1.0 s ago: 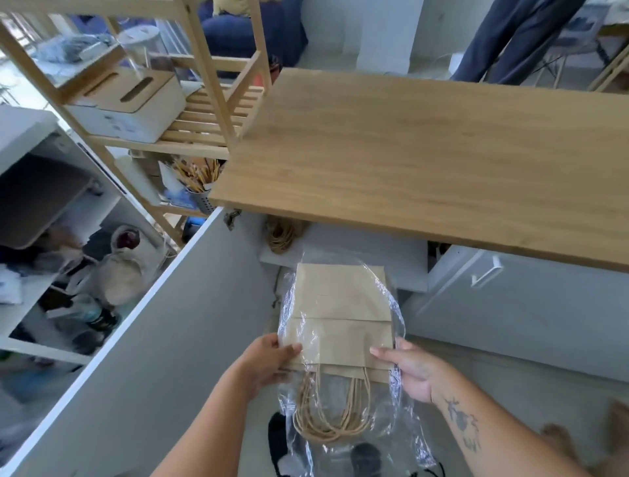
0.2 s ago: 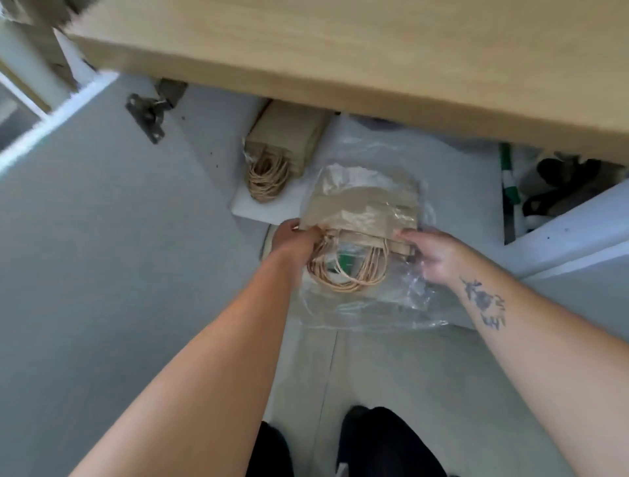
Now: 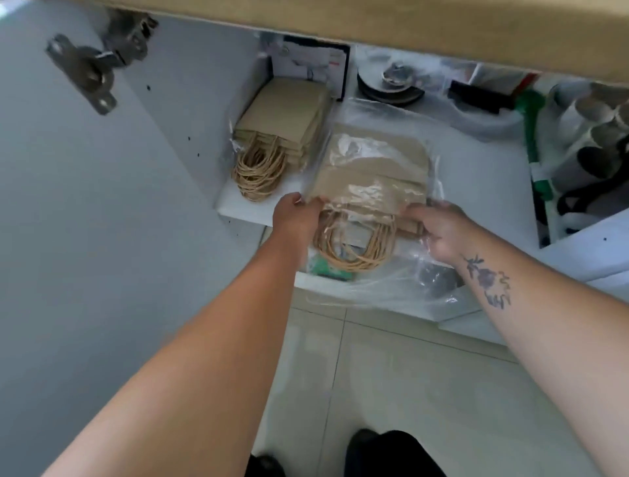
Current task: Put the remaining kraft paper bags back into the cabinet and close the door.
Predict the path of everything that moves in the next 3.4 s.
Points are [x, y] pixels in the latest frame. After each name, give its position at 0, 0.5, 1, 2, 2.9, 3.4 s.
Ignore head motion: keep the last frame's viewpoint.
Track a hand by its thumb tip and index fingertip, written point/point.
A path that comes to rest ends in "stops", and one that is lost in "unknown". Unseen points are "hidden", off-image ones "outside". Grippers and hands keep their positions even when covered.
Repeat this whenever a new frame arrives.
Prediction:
kraft paper bags in clear plastic wrap: [369, 202] [363, 189] [373, 185] [373, 185] [373, 185] hidden
white cabinet door: [93, 256] [93, 256] outside outside [403, 336] [422, 239]
left hand: [328, 201]/[317, 200] [288, 196]/[281, 185] outside unknown
right hand: [397, 215]/[400, 207] [390, 203]/[412, 173] outside outside outside outside

